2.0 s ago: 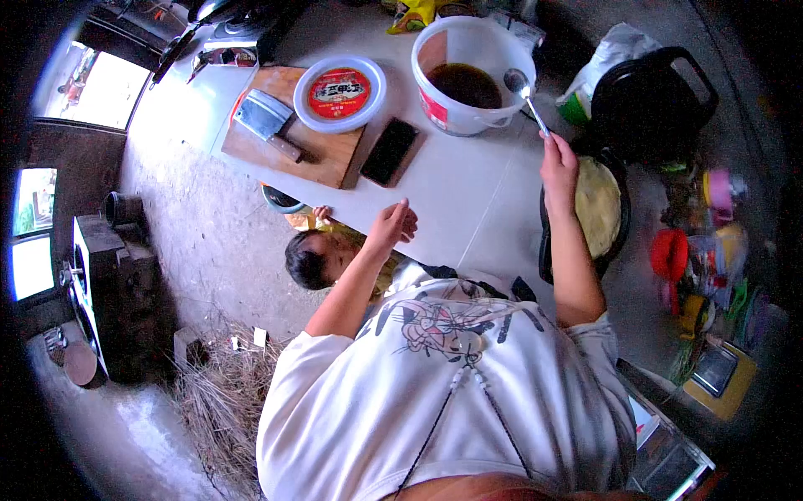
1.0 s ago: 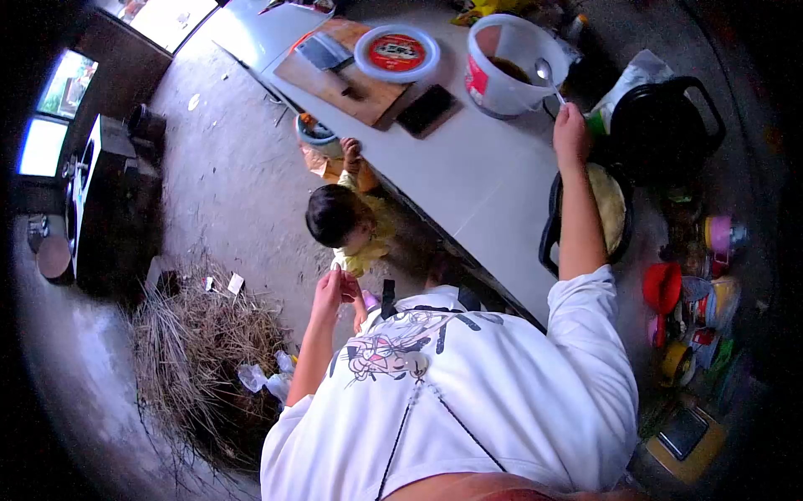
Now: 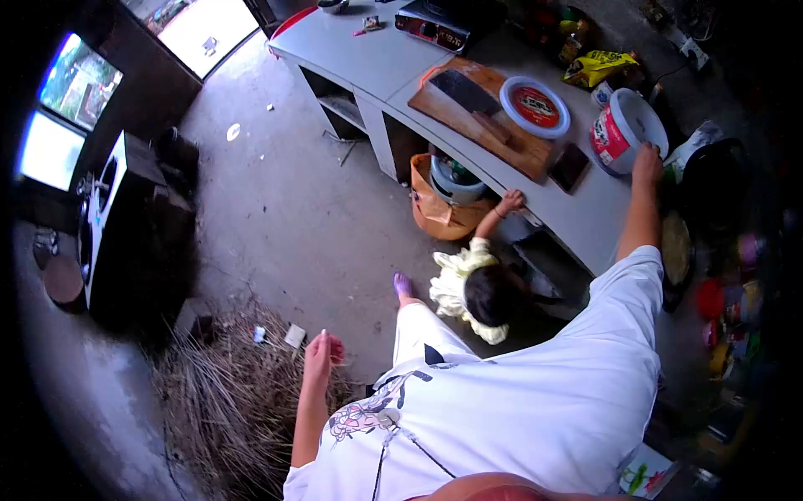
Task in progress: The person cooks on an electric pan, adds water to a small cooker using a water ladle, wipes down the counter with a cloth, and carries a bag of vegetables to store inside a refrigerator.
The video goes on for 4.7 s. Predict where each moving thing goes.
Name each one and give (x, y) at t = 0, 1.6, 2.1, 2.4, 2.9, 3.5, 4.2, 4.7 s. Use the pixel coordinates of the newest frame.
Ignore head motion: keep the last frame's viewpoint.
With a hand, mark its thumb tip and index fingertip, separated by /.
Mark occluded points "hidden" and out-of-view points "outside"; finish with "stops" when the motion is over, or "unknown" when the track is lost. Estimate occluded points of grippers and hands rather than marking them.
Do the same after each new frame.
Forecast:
metal spoon: (641, 133) hidden hidden hidden outside outside outside outside
metal wok lid: hidden outside outside outside outside (306, 3) (281, 27) (265, 33)
left hand: (323, 328)/(337, 340) outside outside unknown
right hand: (644, 146)/(646, 146) (628, 140)/(633, 145) (624, 127)/(630, 133) unknown

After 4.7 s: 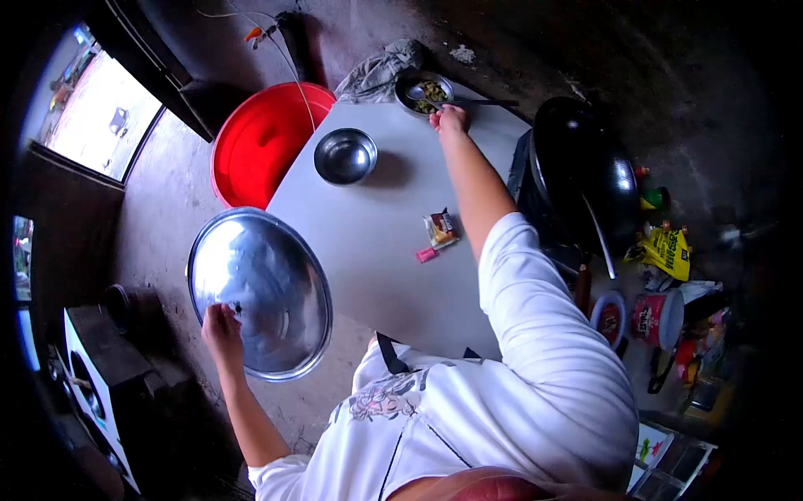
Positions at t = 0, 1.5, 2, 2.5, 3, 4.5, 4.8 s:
round tub lid with red label: (609, 321) (609, 321) (609, 321) (609, 321) (606, 329) (672, 322) (673, 318)
metal wok lid: (260, 294) (574, 170) (574, 161) (596, 184) stops
metal spatula: (597, 232) (616, 254) (674, 326) (650, 332) (649, 294) (644, 307) (660, 308)
left hand: (225, 302)/(229, 309) (617, 135)/(609, 135) (605, 125)/(598, 124) (670, 323)/(659, 310) (640, 367)/(640, 362) (641, 359)/(637, 363) (654, 362)/(650, 362)
right hand: (443, 101)/(441, 100) (641, 298)/(642, 293) (667, 376)/(663, 369) (649, 399)/(644, 389) (626, 359)/(622, 361) (674, 345)/(666, 340) (662, 345)/(669, 339)

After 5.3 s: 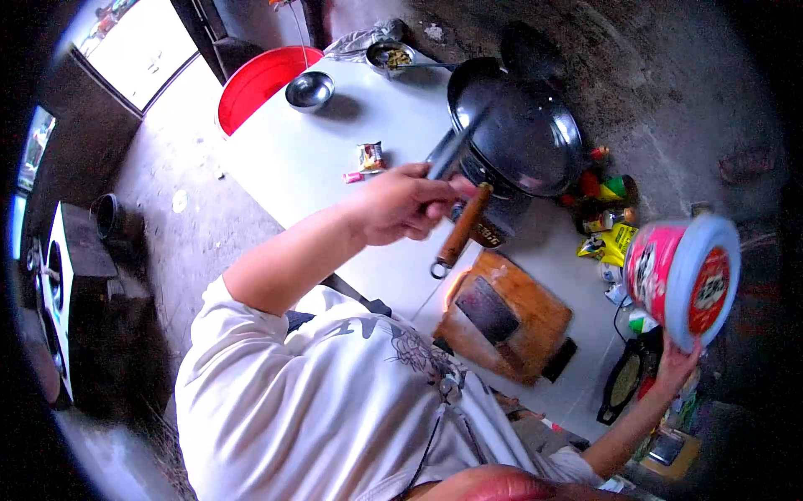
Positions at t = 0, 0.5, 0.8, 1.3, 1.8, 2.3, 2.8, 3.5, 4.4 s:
metal spoon: hidden hidden hidden hidden hidden hidden (386, 59) (386, 59) (309, 14)
plastic tub with pink label: (662, 269) (431, 75) (338, 117) (347, 130) (344, 132) (348, 129) (418, 71) stops
round tub lid with red label: (706, 282) (504, 50) (376, 81) (371, 84) (379, 93) (386, 105) (408, 28) stops
metal spatula: (483, 119) (242, 51) (233, 44) (251, 49) (267, 43) (293, 38) (355, 21) (416, 114) (417, 45)
steel bowl of cooked vegetables: (391, 56) (391, 56) (391, 56) (391, 56) (391, 56) (391, 56) (391, 56) (392, 54) (308, 8)
left hand: (455, 185)/(464, 189) (226, 95)/(234, 102) (213, 86)/(220, 92) (232, 80)/(240, 85) (244, 72)/(251, 81) (260, 69)/(266, 80) (294, 67)/(302, 77) (374, 57)/(382, 53) (291, 17)/(300, 17)
right hand: (695, 334)/(692, 325) (507, 78)/(503, 88) (382, 83)/(388, 97) (376, 83)/(381, 95) (382, 97)/(385, 109) (390, 117)/(394, 129) (314, 53)/(317, 54) (348, 149)/(355, 156) (390, 87)/(394, 90)

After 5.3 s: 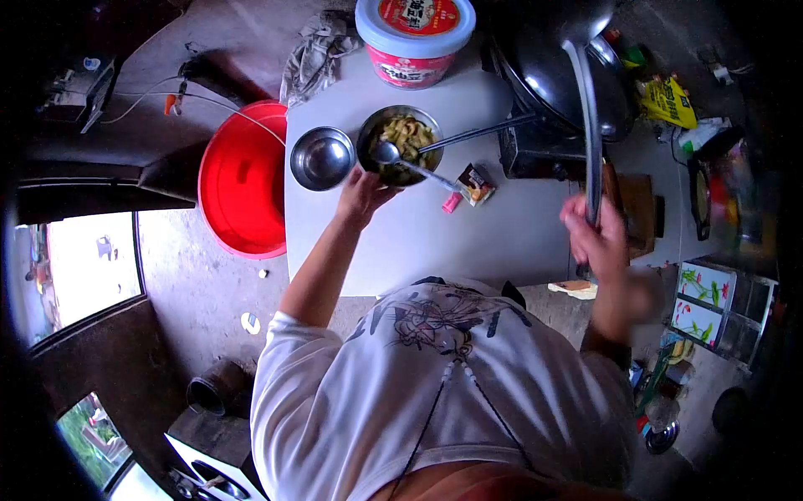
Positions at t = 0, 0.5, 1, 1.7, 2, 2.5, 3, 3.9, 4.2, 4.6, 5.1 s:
metal spoon: (412, 165) (437, 137) hidden hidden hidden hidden hidden hidden hidden hidden hidden
metal spatula: (586, 106) (559, 225) (612, 357) (669, 389) (672, 368) (728, 273) (729, 212) (731, 205) (728, 212) (719, 219) (716, 223)
steel bowl of cooked vegetables: (400, 144) (426, 120) (445, 144) (445, 144) hidden hidden hidden hidden hidden hidden hidden
left hand: (376, 165)/(380, 153) (400, 139)/(405, 132) (528, 303)/(519, 318) (658, 364)/(647, 370) (691, 346)/(680, 357) (705, 294)/(699, 298) (703, 248)/(695, 244) (700, 238)/(695, 238) stops
right hand: (570, 210)/(575, 206) (564, 324)/(570, 325) (596, 407)/(595, 406) (649, 410)/(647, 410) (662, 389)/(660, 390) (723, 297)/(724, 293) (731, 231)/(732, 223) (740, 203)/(740, 201) (741, 212)/(740, 211) (725, 227)/(724, 228) (718, 229)/(717, 231)

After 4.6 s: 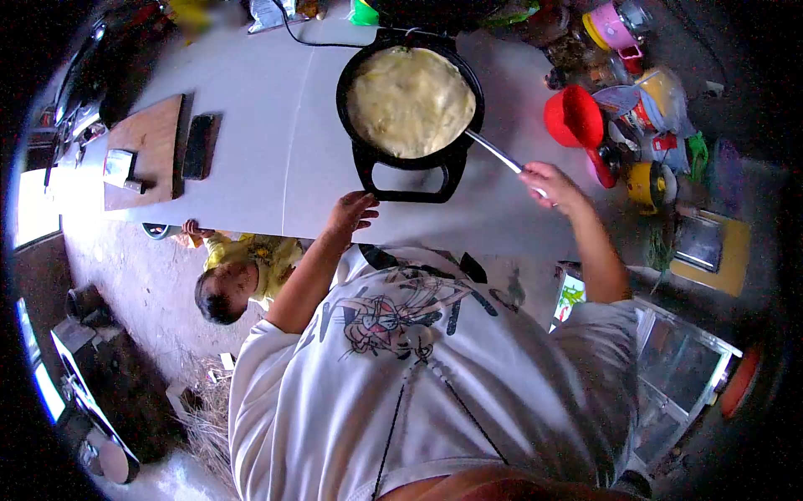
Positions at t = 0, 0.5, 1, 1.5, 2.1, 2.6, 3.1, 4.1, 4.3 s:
metal spatula: (489, 148) (468, 157) (463, 168) (514, 163) (474, 136) (445, 157) (443, 161) (396, 126) (378, 105)
round flatbread: (410, 101) (411, 102) (409, 100) (472, 74) (409, 104) stops
left hand: (369, 191)/(373, 192) (369, 191)/(372, 192) (370, 190)/(372, 191) (369, 190)/(374, 192) (346, 228)/(352, 237) (350, 221)/(354, 222) (372, 186)/(373, 190) stops
right hand: (524, 172)/(525, 178) (480, 174)/(482, 181) (477, 193)/(476, 199) (519, 195)/(516, 199) (504, 221)/(513, 203) (497, 224)/(501, 204) (501, 231)/(496, 210) (484, 181)/(458, 152) (466, 154)/(440, 128)

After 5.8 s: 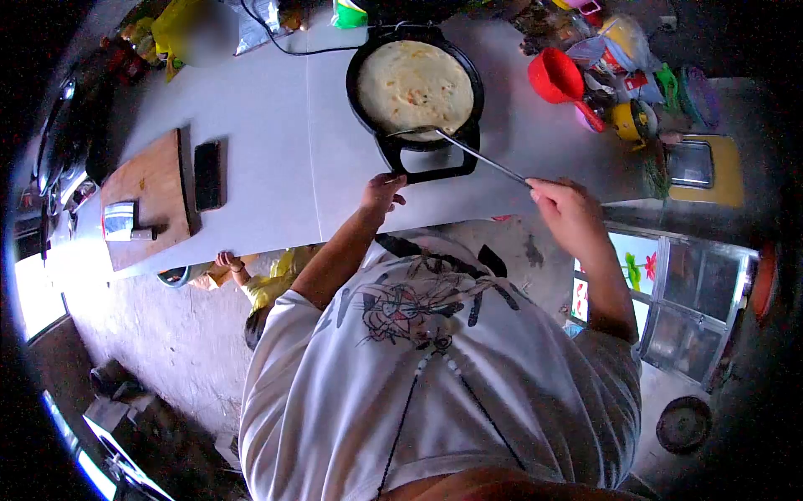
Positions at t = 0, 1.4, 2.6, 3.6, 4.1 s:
metal spatula: (464, 148) (360, 50) (156, 194) (161, 200) (161, 200)
black electric pan lid: (408, 9) outside (424, 85) (414, 84) (414, 84)
left hand: (405, 173)/(402, 177) (410, 114)/(405, 105) (187, 189)/(196, 195) (207, 44)/(184, 19) (585, 103)/(583, 57)
right hand: (540, 190)/(536, 178) outside (442, 177)/(443, 164) (599, 83)/(619, 64) (621, 159)/(630, 94)

